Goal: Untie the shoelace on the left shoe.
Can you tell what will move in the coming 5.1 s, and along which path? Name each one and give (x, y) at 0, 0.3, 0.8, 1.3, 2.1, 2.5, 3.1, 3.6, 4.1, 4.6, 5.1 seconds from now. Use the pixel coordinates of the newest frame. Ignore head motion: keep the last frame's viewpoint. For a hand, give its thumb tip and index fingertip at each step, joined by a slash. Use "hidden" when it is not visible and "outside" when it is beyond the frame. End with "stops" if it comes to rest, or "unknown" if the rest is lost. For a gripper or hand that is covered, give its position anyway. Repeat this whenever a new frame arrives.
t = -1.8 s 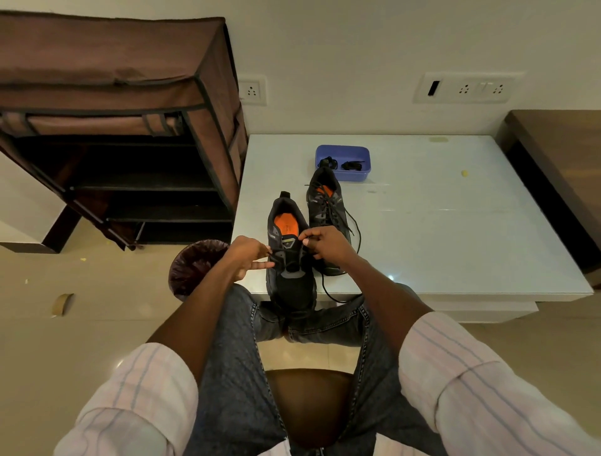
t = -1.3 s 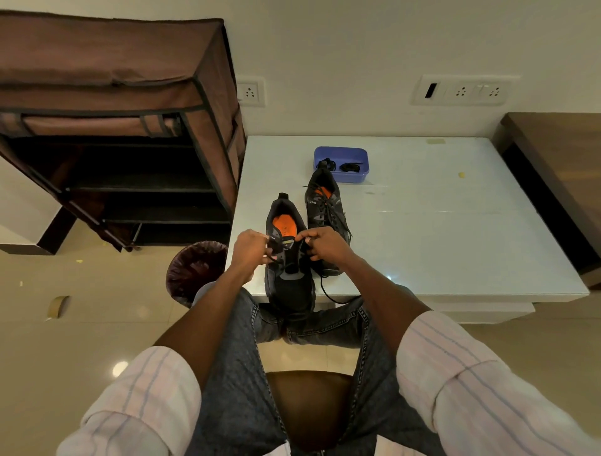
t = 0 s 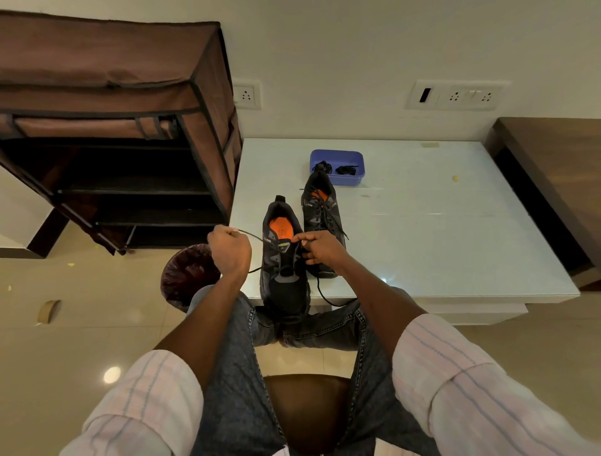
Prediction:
black sneaker with orange insole: (285, 260) (286, 260) (284, 260) (285, 260) (284, 260) (283, 259) (283, 262) (279, 260) (277, 260) (272, 256) (269, 253)
black shoelace: (254, 237) (286, 249) (247, 264) (282, 253) (287, 261) (290, 260) (283, 254) (273, 265) (246, 258) (248, 242) (263, 259)
left hand: (232, 232)/(234, 231) (290, 258)/(288, 256) (230, 241)/(225, 240) (282, 256)/(268, 247) (283, 261)/(285, 262) (292, 268)/(292, 268) (278, 263)/(282, 258) (252, 253)/(256, 234) (222, 245)/(218, 236) (228, 232)/(236, 232) (259, 258)/(247, 256)
right hand: (308, 242)/(293, 242) (308, 244)/(294, 244) (308, 243)/(293, 242) (296, 247)/(294, 248) (305, 245)/(296, 246) (295, 249)/(289, 245) (300, 250)/(291, 239) (307, 252)/(296, 240) (302, 257)/(292, 239) (311, 256)/(292, 236) (292, 255)/(286, 236)

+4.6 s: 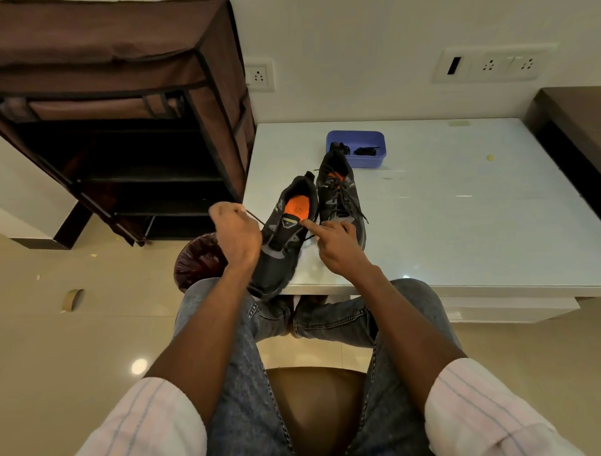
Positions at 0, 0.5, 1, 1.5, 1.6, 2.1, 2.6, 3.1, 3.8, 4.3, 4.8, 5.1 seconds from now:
black shoelace: (257, 222) (275, 243) (255, 252) (246, 249) (257, 250) (255, 253) (255, 274) (264, 260) (265, 256) (281, 243) (307, 237) (275, 250)
left hand: (236, 211)/(244, 212) (270, 241)/(258, 240) (266, 232)/(265, 239) (220, 236)/(200, 233) (249, 237)/(228, 216) (231, 223)/(228, 222) (267, 270)/(258, 266) (285, 224)/(266, 233) (280, 232)/(271, 231) stops
right hand: (327, 239)/(305, 217) (306, 237)/(298, 217) (266, 278)/(311, 257) (270, 274)/(301, 262) (269, 275)/(301, 262) (270, 274)/(301, 261) (273, 272)/(306, 261) (295, 247)/(291, 242) (292, 247)/(290, 242) (310, 243)/(308, 227) (354, 231)/(356, 220) (301, 243)/(297, 238)

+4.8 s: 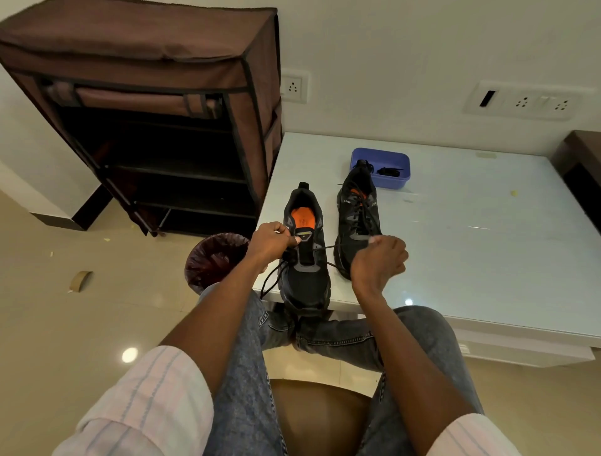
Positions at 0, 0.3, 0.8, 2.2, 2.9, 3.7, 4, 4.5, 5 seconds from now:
black shoelace: (325, 250) (292, 259) (325, 250) (318, 260) (311, 264) (311, 262) (330, 257) (324, 255) (310, 261)
right hand: (373, 251)/(376, 240) (319, 256)/(316, 250) (362, 244)/(365, 229) (330, 246)/(322, 253) (312, 266)/(311, 264) (316, 260)/(317, 262) (351, 246)/(350, 243) (350, 245)/(343, 245) (314, 262)/(311, 263)

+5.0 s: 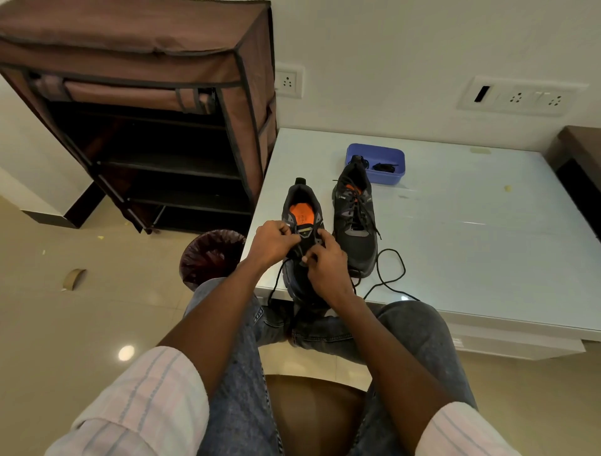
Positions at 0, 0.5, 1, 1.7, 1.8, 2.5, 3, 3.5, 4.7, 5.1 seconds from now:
black shoelace: (305, 257) (317, 253) (349, 245) (328, 249) (330, 250) (341, 295) (306, 267) (278, 251) (261, 249) (306, 255)
left hand: (295, 240)/(285, 244) (296, 238)/(288, 243) (296, 238)/(289, 243) (297, 239)/(291, 244) (297, 238)/(289, 244) (309, 246)/(302, 253) (309, 262)/(308, 262) (246, 226)/(251, 222) (225, 222)/(229, 224) (298, 257)/(294, 262)
right hand: (309, 258)/(306, 259) (324, 253)/(322, 241) (370, 251)/(367, 240) (340, 244)/(331, 246) (343, 246)/(335, 245) (327, 281)/(335, 287) (302, 281)/(297, 285) (311, 235)/(323, 241) (303, 238)/(320, 240) (303, 238)/(318, 239)

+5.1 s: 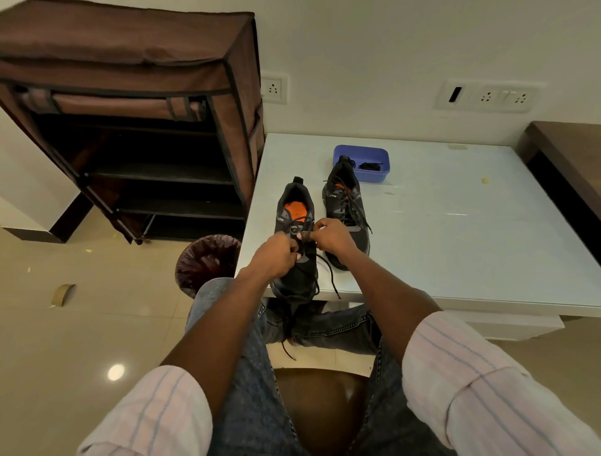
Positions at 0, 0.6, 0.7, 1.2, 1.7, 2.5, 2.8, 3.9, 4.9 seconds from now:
black shoelace: (302, 252) (265, 225) (293, 248) (295, 250) (289, 253) (253, 222) (265, 224) (248, 248) (216, 219)
left hand: (295, 254)/(292, 259) (266, 228)/(264, 238) (291, 245)/(285, 255) (293, 252)/(291, 253) (283, 254)/(282, 259) (237, 217)/(239, 213) (259, 212)/(259, 209) (212, 236)/(217, 234) (217, 209)/(215, 213)
right hand: (299, 235)/(313, 236) (297, 237)/(315, 235) (297, 237)/(314, 236) (297, 236)/(312, 237) (292, 237)/(308, 243) (306, 242)/(303, 242) (313, 225)/(308, 227) (309, 251)/(307, 254) (239, 206)/(241, 205)

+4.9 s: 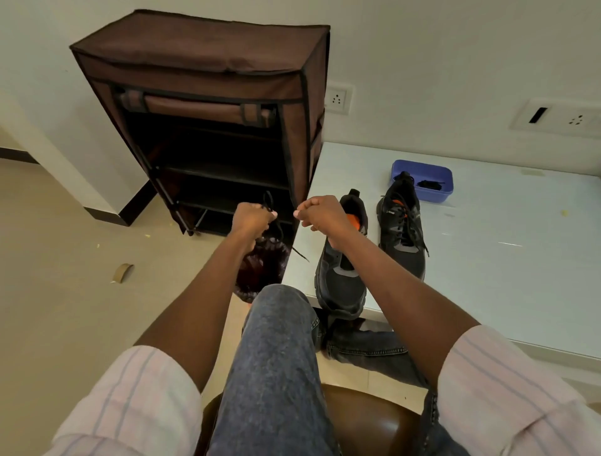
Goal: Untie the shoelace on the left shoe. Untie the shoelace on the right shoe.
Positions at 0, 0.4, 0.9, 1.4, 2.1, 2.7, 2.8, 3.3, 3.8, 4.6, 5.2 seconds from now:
black shoelace: (273, 224) (257, 211) hidden hidden hidden hidden hidden hidden hidden hidden hidden
black shoelace (spare): (406, 179) (406, 179) (406, 179) (406, 179) (406, 179) (399, 176) (405, 165) (384, 237) (376, 308) (369, 277) (372, 306)
left hand: (275, 214)/(273, 217) (257, 209)/(253, 212) (250, 220)/(250, 223) (341, 226)/(338, 214) (390, 211)/(387, 195) (387, 202)/(385, 192) (383, 201)/(383, 191) (382, 246)/(381, 229) (333, 300)/(352, 306) (310, 255)/(316, 250) (365, 301)/(358, 301)
right hand: (298, 214)/(299, 213) (300, 223)/(299, 226) (319, 219)/(313, 222) (378, 237)/(369, 236) (423, 181)/(418, 192) (404, 180)/(408, 183) (413, 176)/(411, 179) (398, 248)/(394, 240) (406, 298)/(407, 295) (411, 288)/(403, 286) (381, 303)/(373, 307)

